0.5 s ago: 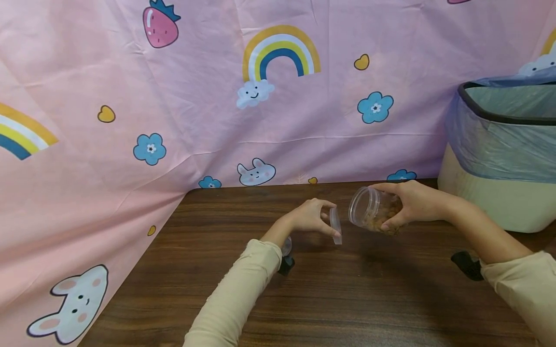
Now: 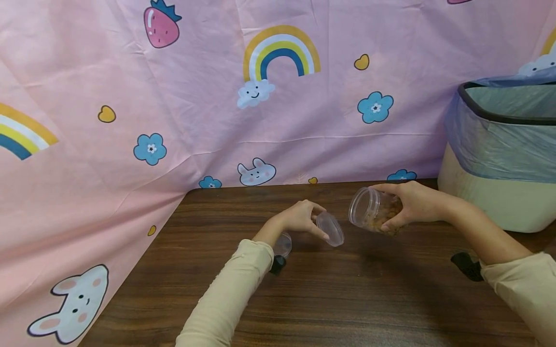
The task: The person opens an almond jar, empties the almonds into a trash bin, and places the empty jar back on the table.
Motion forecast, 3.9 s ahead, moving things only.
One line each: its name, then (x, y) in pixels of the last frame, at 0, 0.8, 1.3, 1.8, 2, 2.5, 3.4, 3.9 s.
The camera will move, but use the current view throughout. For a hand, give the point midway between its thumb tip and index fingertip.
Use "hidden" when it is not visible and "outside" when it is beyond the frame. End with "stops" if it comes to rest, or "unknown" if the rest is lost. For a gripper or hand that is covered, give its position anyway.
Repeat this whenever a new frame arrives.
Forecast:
clear plastic almond jar: (376, 210) (377, 212) (378, 211) (380, 210) (383, 204) (396, 183) (431, 139) (459, 115)
left hand: (319, 223) (306, 237) (305, 238) (305, 240) (307, 232) (321, 212) (351, 169) (376, 151)
right hand: (365, 208) (366, 209) (365, 209) (369, 207) (373, 202) (386, 181) (421, 132) (453, 105)

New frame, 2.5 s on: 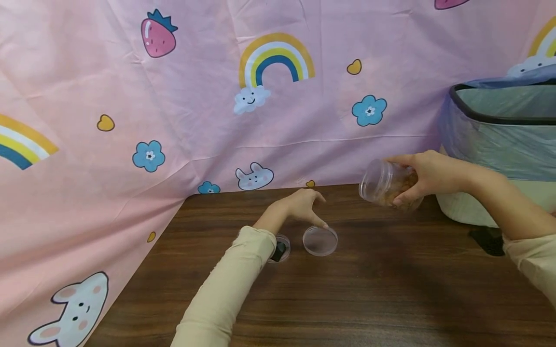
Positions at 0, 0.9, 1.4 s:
clear plastic almond jar: (389, 184) (422, 141) (448, 116)
left hand: (317, 214) (346, 171) (369, 153)
right hand: (379, 182) (411, 134) (442, 108)

